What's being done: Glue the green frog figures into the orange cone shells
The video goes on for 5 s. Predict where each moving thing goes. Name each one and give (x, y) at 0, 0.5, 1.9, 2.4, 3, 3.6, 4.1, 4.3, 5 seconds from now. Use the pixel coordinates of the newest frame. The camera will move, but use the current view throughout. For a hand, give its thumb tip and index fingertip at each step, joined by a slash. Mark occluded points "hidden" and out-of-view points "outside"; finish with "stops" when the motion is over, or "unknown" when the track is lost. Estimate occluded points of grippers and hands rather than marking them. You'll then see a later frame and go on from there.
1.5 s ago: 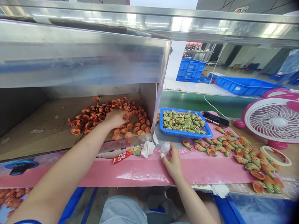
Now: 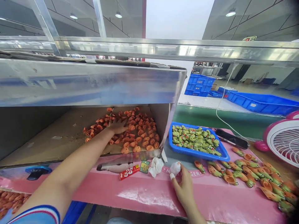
clear plastic glue bottle: (175, 169) (175, 169) (177, 170) (176, 170) (177, 169) (176, 169) (178, 169) (184, 168) outside
orange cone shell: hidden hidden hidden hidden hidden hidden (132, 127) (138, 164) outside
left hand: (133, 127)/(132, 120) (142, 122)/(141, 117) unknown
right hand: (173, 175)/(177, 164) (173, 175)/(177, 165) (173, 175)/(178, 166) (174, 175)/(178, 165) (174, 175)/(178, 165) (173, 175)/(177, 165) (175, 173)/(176, 165) (182, 174)/(184, 166) outside

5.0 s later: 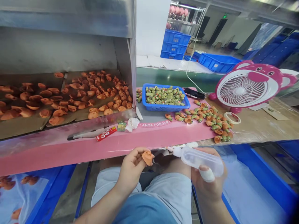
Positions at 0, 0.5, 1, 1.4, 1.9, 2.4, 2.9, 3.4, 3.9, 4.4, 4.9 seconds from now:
clear plastic glue bottle: (200, 160) (182, 174) (178, 174) (176, 175) (171, 173) (170, 172) (170, 172) (175, 169) (170, 168) (167, 169) (168, 167)
orange cone shell: (148, 158) (147, 159) (145, 159) (143, 158) (143, 158) (143, 158) (143, 157) (142, 157) (143, 159) (142, 159) (140, 157)
left hand: (150, 157)/(149, 153) (148, 157)/(150, 155) (145, 157)/(148, 154) (143, 156)/(146, 153) (143, 156)/(146, 153) (144, 155)/(146, 153) (143, 155)/(145, 153) (143, 155)/(144, 152) (144, 156)/(145, 154) (144, 156)/(145, 154) (142, 155)/(143, 153)
right hand: (201, 165)/(197, 152) (179, 184)/(185, 162) (176, 179)/(182, 162) (176, 182)/(181, 162) (171, 182)/(176, 160) (170, 181)/(175, 160) (170, 180)/(175, 161) (176, 176)/(180, 158) (170, 175)/(175, 157) (169, 178)/(173, 159) (169, 174)/(173, 158)

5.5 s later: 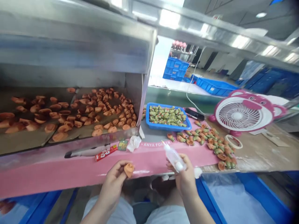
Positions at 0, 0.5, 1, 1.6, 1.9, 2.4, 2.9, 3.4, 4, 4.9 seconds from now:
clear plastic glue bottle: (174, 157) (154, 142) (156, 144) stops
orange cone shell: (129, 169) (125, 169) (121, 169) (126, 165) (143, 172) (158, 190) (158, 192) (159, 192) (163, 190) (163, 189)
green frog figure: hidden hidden hidden (176, 115) (172, 153) (165, 189) (166, 194) (167, 193) (171, 192) (171, 191)
right hand: (175, 162)/(175, 156) (159, 150)/(158, 136) (151, 112)/(152, 109) (172, 116)/(173, 114) (177, 153)/(175, 149) (169, 201)/(166, 189) (169, 206)/(165, 194) (169, 206)/(166, 194) (174, 203)/(170, 192) (173, 200)/(171, 190)

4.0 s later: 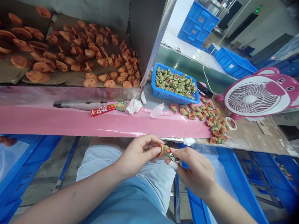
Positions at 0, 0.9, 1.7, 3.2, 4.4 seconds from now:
green frog figure: (170, 153) (170, 152) (169, 144) (167, 151) (168, 154)
left hand: (162, 149)/(165, 145) (164, 148)/(167, 144) (157, 147)/(162, 142) (162, 151)/(160, 139) (161, 154)/(161, 139)
right hand: (170, 161)/(170, 153) (169, 159)/(171, 152) (171, 144)/(171, 144) (169, 156)/(169, 151) (167, 159)/(169, 152)

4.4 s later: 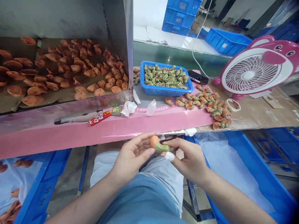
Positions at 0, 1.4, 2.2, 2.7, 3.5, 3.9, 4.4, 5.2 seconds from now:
clear plastic glue bottle: (151, 108) (150, 109) (168, 123) (186, 154) (178, 162) (179, 160) (177, 161) (172, 158)
orange cone shell: (154, 142) (180, 108) stops
green frog figure: (162, 148) (184, 109) stops
orange cone shell: hidden hidden (126, 127) (143, 142) (141, 142) stops
left hand: (156, 149)/(155, 135) (85, 64)/(85, 64) (129, 125)/(126, 123) (143, 139)/(141, 139) (140, 140)/(139, 138) (140, 139)/(138, 137) (139, 137)/(137, 136) (141, 140)/(139, 138)
right hand: (164, 153)/(164, 146) (147, 113)/(150, 106) (169, 126)/(173, 120) (182, 159)/(189, 143) (177, 165)/(184, 150) (176, 167)/(184, 148) (175, 167)/(182, 149) (171, 166)/(179, 146)

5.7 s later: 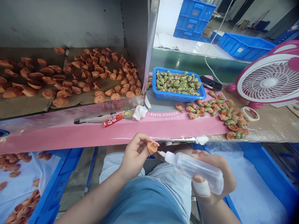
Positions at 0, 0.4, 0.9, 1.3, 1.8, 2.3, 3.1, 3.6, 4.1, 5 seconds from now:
clear plastic glue bottle: (195, 170) (191, 168) (192, 170) (194, 168) (190, 168) (195, 157) (160, 113) stops
right hand: (193, 174)/(199, 158) (187, 175)/(195, 156) (189, 176)/(193, 157) (189, 173)/(196, 156) (184, 172)/(192, 157) (194, 161)/(195, 151) (160, 121)/(160, 109) (166, 72)/(168, 70) (172, 73)/(172, 67) (179, 143)/(182, 146)

